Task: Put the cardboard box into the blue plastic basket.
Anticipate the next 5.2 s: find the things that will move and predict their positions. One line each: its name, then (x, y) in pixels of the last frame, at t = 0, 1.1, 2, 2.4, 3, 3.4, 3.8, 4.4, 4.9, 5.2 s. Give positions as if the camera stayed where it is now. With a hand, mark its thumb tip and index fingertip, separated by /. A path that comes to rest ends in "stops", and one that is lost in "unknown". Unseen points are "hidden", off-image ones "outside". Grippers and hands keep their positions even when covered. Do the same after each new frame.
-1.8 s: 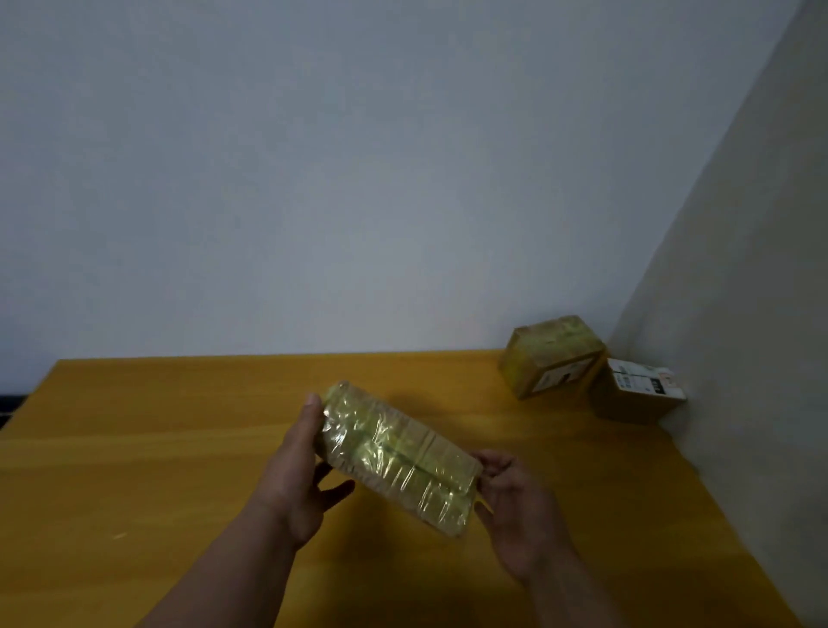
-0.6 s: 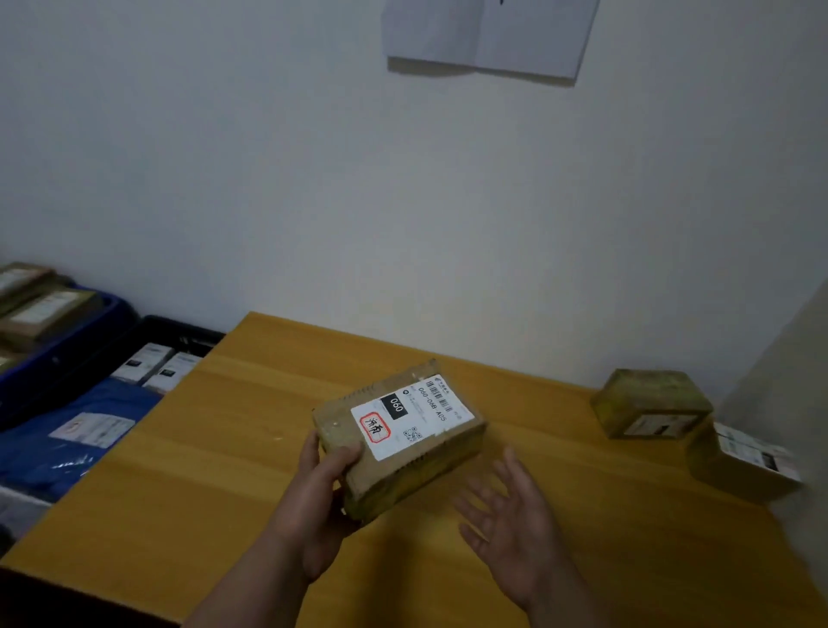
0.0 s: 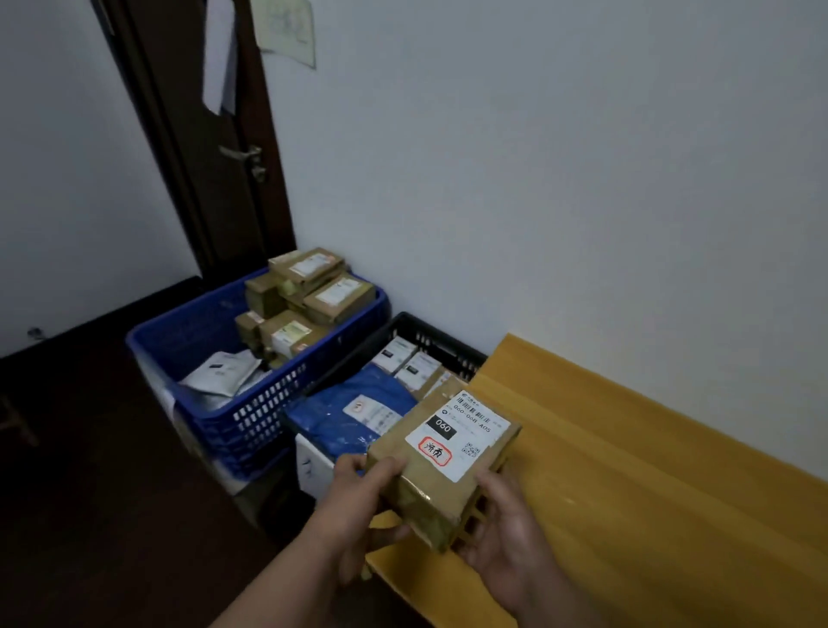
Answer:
taped cardboard box with 060 label: (444, 460) (241, 331) (289, 318) stops
left hand: (407, 461)/(386, 462) (231, 328)/(230, 334) (274, 312)/(279, 313) (264, 311)/(270, 313) (314, 332)/(317, 337) (487, 494)/(484, 502) outside outside outside outside
right hand: (465, 476)/(465, 451) (248, 323)/(272, 338) (294, 328)/(319, 332) (291, 323)/(317, 333) (327, 360)/(337, 366) (531, 585)/(530, 589) outside outside outside outside

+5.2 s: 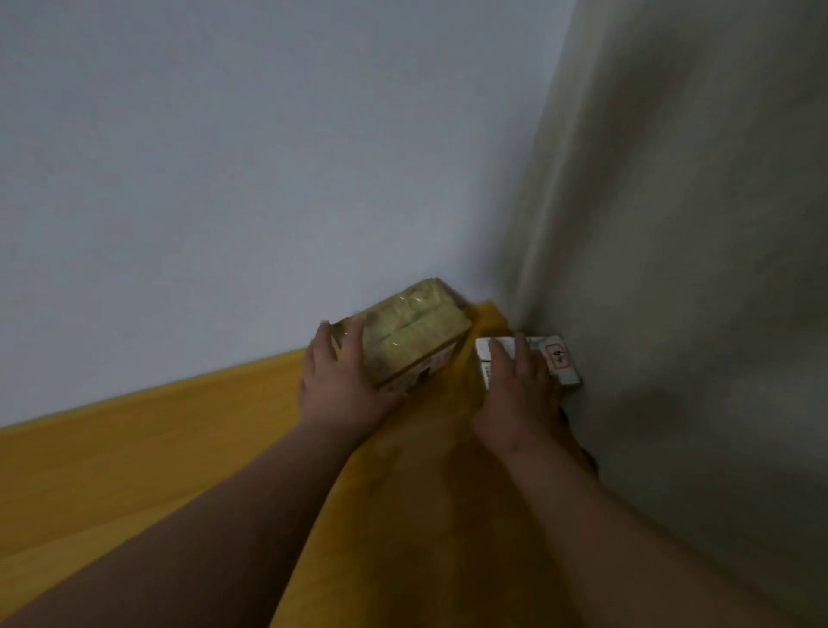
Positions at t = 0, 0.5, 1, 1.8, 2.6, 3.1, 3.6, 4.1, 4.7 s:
small cardboard box with white label face: (530, 365) (490, 392) (211, 597) outside hidden hidden hidden hidden hidden
taped cardboard box with 010 label: (404, 335) (375, 359) (48, 557) outside outside stops
left hand: (406, 386)/(353, 314) (370, 404)/(326, 347) outside outside unknown
right hand: (486, 396)/(495, 333) (450, 416)/(461, 358) outside/(150, 559) outside unknown

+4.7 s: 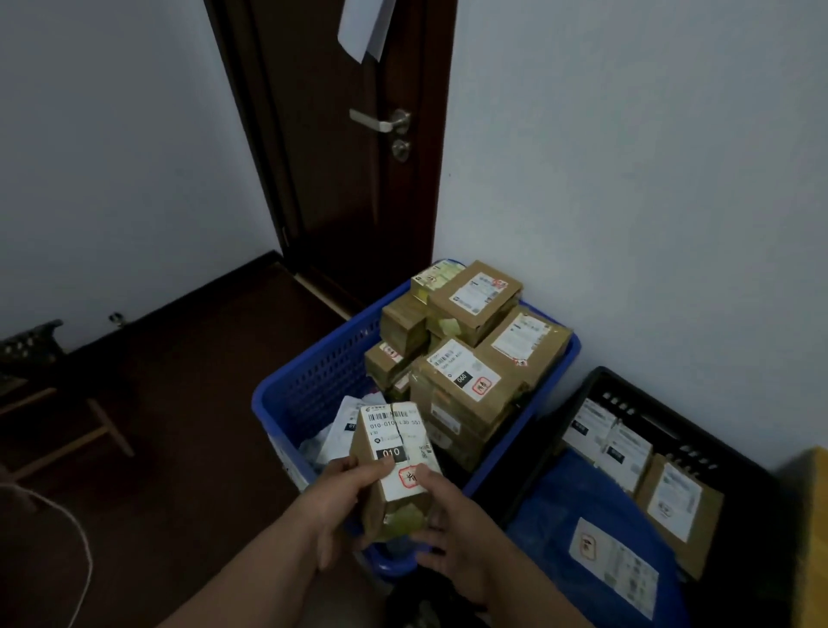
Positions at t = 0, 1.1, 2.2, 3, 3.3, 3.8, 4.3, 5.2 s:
small cardboard box with white label face: (395, 466) (372, 412) (509, 334) (512, 334) stops
left hand: (398, 463)/(386, 458) (362, 385)/(367, 383) (476, 317)/(490, 289) (489, 326)/(492, 315) (528, 353)/(531, 342) (640, 469)/(639, 444) outside outside
right hand: (407, 470)/(403, 488) (362, 392)/(363, 406) (484, 314)/(522, 333) (517, 359)/(514, 340) (552, 409)/(568, 408) (680, 577)/(693, 566) outside outside

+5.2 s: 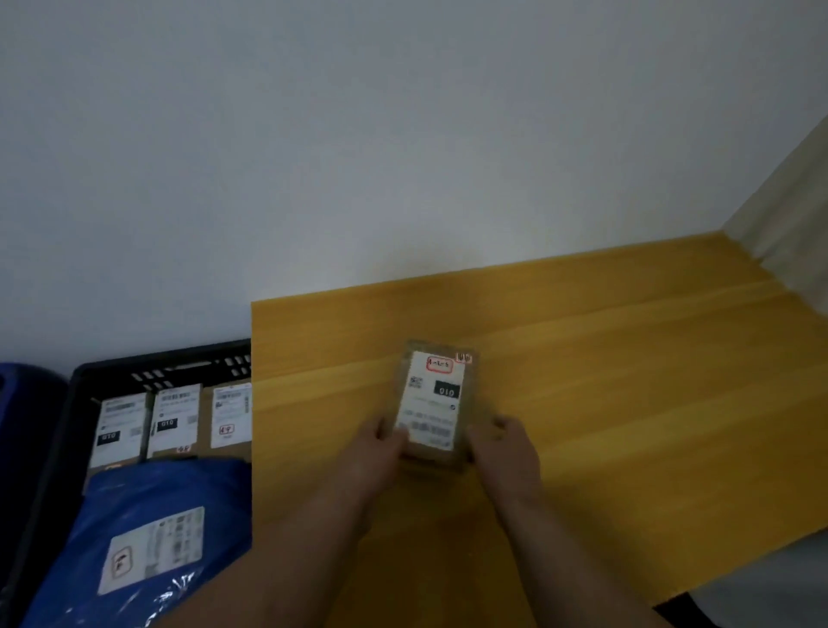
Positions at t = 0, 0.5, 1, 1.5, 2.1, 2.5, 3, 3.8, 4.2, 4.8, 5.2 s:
taped cardboard box with 010 label: (433, 405) (380, 423) (359, 468) (331, 461) (6, 595) outside outside outside outside outside outside
left hand: (402, 424)/(384, 410) (364, 459)/(302, 457) (321, 481)/(304, 483) (268, 513)/(286, 491) outside outside outside outside outside outside outside
right hand: (462, 429)/(478, 421) (440, 402)/(437, 384) (417, 451)/(406, 450) (362, 483)/(356, 486) outside outside outside outside outside outside outside

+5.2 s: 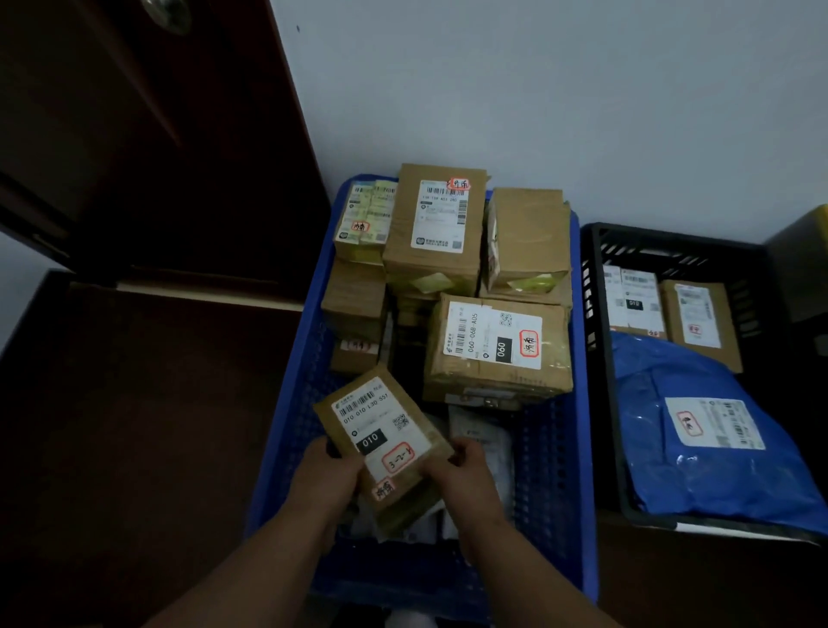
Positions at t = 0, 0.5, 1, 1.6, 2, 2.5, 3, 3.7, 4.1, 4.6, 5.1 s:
taped cardboard box with 010 label: (384, 444) (429, 455) (483, 476) (487, 463) (396, 448) (379, 443) (366, 461) (334, 437) (322, 425) (362, 431) (471, 484)
bunch of white plastic mailers: (486, 447) (486, 447) (486, 447) (486, 447) (486, 447) (490, 453) (494, 447) (400, 466) (368, 483) (398, 468) (398, 468)
left hand: (375, 449)/(369, 440) (420, 474)/(417, 457) (461, 476)/(471, 477) (489, 466)/(464, 448) (443, 478)/(356, 411) (421, 464)/(352, 402) (401, 484)/(339, 424) (379, 460)/(300, 392) (367, 469)/(279, 380) (408, 462)/(325, 382) (507, 511)/(446, 430)
right hand: (418, 461)/(437, 439) (462, 482)/(478, 458) (493, 521)/(517, 505) (450, 508)/(510, 470) (424, 493)/(421, 453) (469, 467)/(504, 452) (485, 464)/(511, 439) (393, 474)/(396, 417) (349, 482)/(387, 431) (423, 431)/(404, 448) (520, 469)/(497, 475)

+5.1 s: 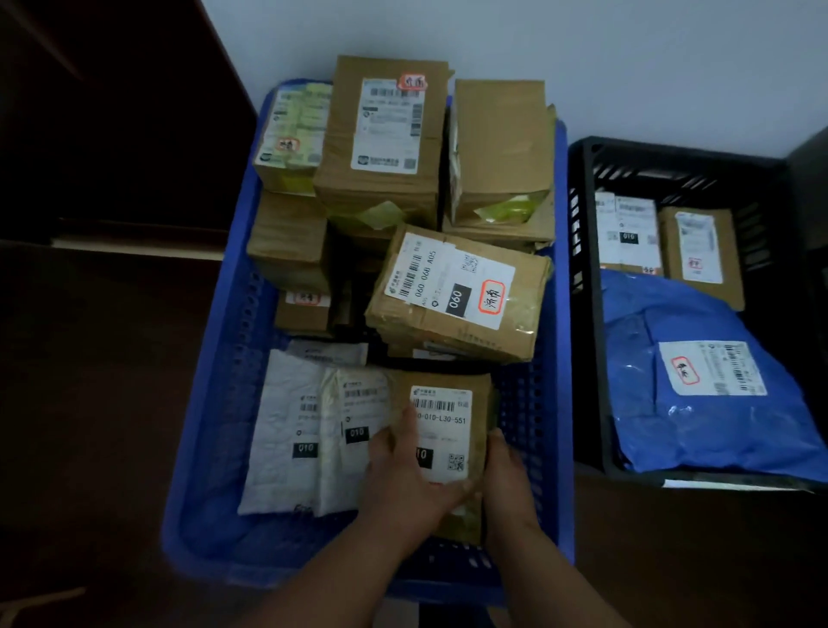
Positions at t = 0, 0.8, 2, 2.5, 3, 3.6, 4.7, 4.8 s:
taped cardboard box with 010 label: (440, 447) (471, 436) (474, 446) (474, 446) (474, 446) (467, 440) (524, 509) (524, 509)
bunch of white plastic mailers: (317, 434) (355, 418) (338, 417) (339, 413) (344, 418) (348, 426) (366, 447) (366, 447)
left hand: (474, 480)/(406, 391) (387, 475)/(381, 431) (319, 418)/(305, 370) (342, 426)/(332, 387) (322, 439)/(327, 389) (350, 476)/(357, 400) (515, 451)/(500, 388) (576, 447)/(558, 383)
right hand: (493, 429)/(469, 435) (425, 471)/(445, 415) (355, 478)/(338, 422) (354, 473)/(342, 403) (356, 473)/(345, 402) (399, 460)/(393, 419) (576, 469)/(561, 431) (633, 465)/(621, 428)

